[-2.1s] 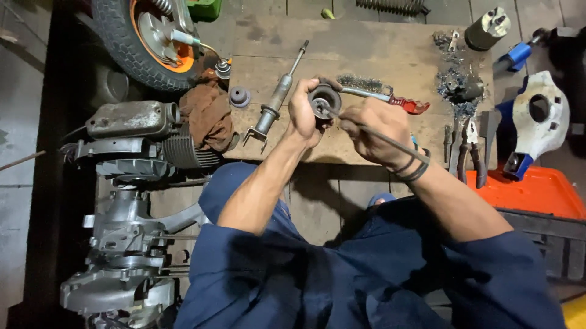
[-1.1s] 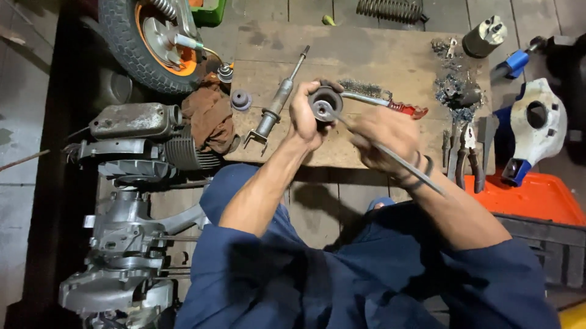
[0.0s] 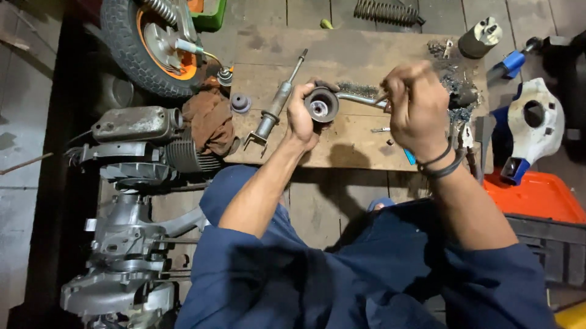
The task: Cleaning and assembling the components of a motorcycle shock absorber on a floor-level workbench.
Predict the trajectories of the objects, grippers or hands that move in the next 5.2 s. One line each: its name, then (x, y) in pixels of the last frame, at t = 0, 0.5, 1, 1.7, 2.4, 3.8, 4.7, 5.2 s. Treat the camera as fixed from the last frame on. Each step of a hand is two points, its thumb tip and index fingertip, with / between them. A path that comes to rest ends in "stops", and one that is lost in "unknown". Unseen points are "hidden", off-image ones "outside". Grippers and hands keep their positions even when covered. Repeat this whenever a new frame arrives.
long steel rod tool: (392, 91) (399, 77) (389, 99) (394, 114) (429, 131) (427, 115) (403, 107) (447, 132)
left hand: (310, 83)/(333, 86) (304, 80)/(327, 84) (310, 77)/(333, 79) (311, 86)/(332, 88) (312, 87)/(317, 83) (313, 83)/(316, 80) stops
right hand: (395, 80)/(387, 83) (405, 66)/(403, 64) (371, 95)/(357, 101) (370, 105)/(360, 109) (409, 113)/(388, 103) (392, 100)/(370, 111) (385, 101)/(369, 107) (429, 114)/(411, 109)

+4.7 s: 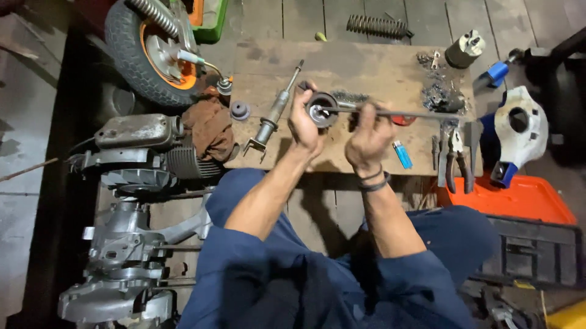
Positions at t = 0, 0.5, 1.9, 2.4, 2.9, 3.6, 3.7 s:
long steel rod tool: (392, 112) (434, 134) (389, 123) (403, 147) (377, 127) (379, 126) (424, 144)
left hand: (307, 91)/(309, 88) (303, 88)/(306, 87) (305, 94)/(322, 96) stops
right hand: (375, 107)/(360, 113) (417, 118)/(400, 114) (363, 109)/(353, 114) (372, 123)/(366, 128) (370, 116)/(365, 120) (361, 115)/(352, 120) (396, 124)/(390, 123)

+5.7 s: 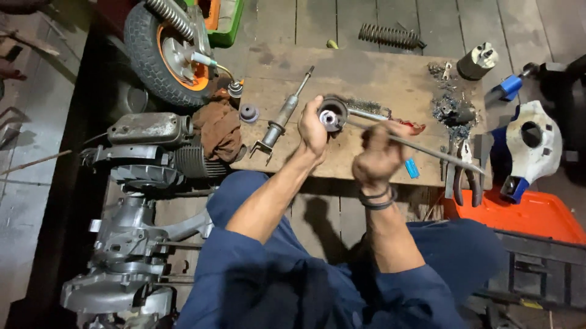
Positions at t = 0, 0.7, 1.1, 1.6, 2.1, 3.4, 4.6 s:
long steel rod tool: (414, 146) (423, 155) (437, 169) (377, 134) (391, 133) (386, 148) (393, 161)
left hand: (317, 95)/(327, 102) (316, 92)/(327, 101) (314, 88)/(325, 101) (315, 91)/(322, 99) (314, 88)/(320, 97) (318, 99)/(340, 99) (317, 99)/(335, 99)
right hand: (378, 122)/(371, 128) (386, 133)/(386, 135) (405, 139)/(411, 142) (350, 136)/(356, 135) (365, 113)/(356, 122) (359, 124)/(353, 134) (370, 132)/(360, 141)

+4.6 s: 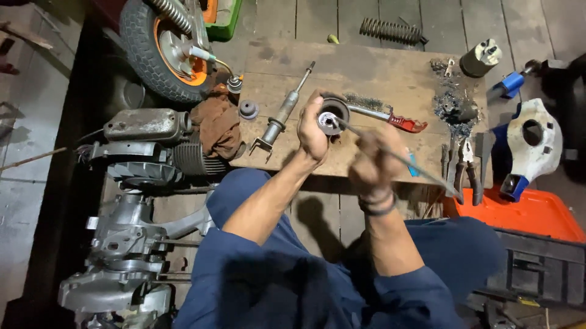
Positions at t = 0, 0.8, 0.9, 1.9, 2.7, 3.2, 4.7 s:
dark metal cup-shaped spring seat: (332, 116) (332, 113) (333, 113) (326, 105) (336, 107) (353, 102) (339, 117)
long steel rod tool: (397, 158) (426, 158) (391, 132) (387, 86) (356, 107) (375, 104) (402, 136)
left hand: (319, 94)/(338, 93) (322, 91)/(342, 94) (325, 92)/(344, 97) (334, 114)/(332, 80) (344, 130)/(331, 93) (349, 131)/(338, 99) (342, 134)/(337, 104)
right hand: (374, 129)/(363, 137) (404, 123)/(389, 131) (371, 115)/(360, 125) (373, 87)/(384, 93) (335, 107)/(347, 106) (365, 97)/(367, 107) (402, 124)/(404, 131)

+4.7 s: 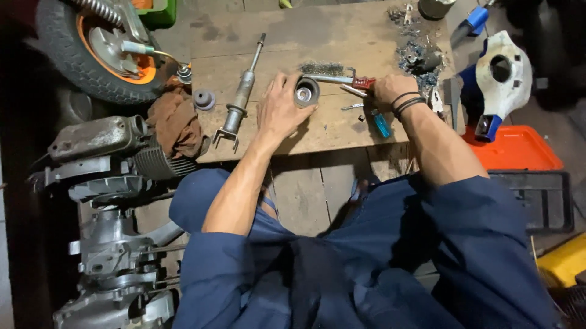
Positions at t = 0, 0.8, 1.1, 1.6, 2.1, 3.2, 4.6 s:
dark metal cup-shaped spring seat: (306, 91) (423, 102) (398, 96) stops
small black rubber bushing: (275, 132) (275, 132) (275, 132) (275, 132) (275, 132) (282, 124) (407, 79)
left hand: (313, 109)/(301, 78) (350, 106)/(358, 87) (299, 108)/(300, 92) (251, 133)/(252, 125) (230, 160)/(225, 159) (275, 145)/(273, 119) (292, 144)/(294, 128)
right hand: (375, 86)/(379, 93) (428, 101)/(433, 98) (416, 102)/(420, 99) (342, 91)/(348, 83) (294, 112)/(298, 103) (340, 84)/(342, 73) (401, 92)/(410, 79)

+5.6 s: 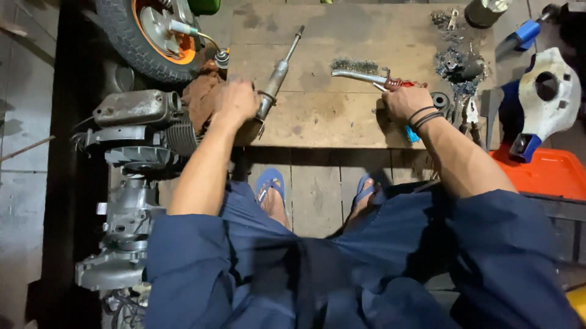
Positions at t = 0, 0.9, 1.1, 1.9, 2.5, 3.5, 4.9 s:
shock absorber damper with forked end: (274, 82) (293, 54) (310, 61) (327, 74) (327, 72) (319, 79) (315, 65)
small metal scraper blade: hidden (357, 46) (313, 85) (333, 85) (359, 53) (312, 108) (310, 95)
left hand: (257, 96)/(249, 94) (294, 99)/(290, 100) (305, 109)/(300, 112) (321, 114)/(306, 115) (321, 116)/(304, 110) (305, 106)/(293, 92) (298, 96)/(286, 84)
right hand: (388, 96)/(386, 98) (361, 55)/(363, 49) (324, 85)/(330, 76) (341, 82)/(352, 78) (360, 59)/(366, 53) (324, 109)/(335, 110) (318, 100)/(328, 99)

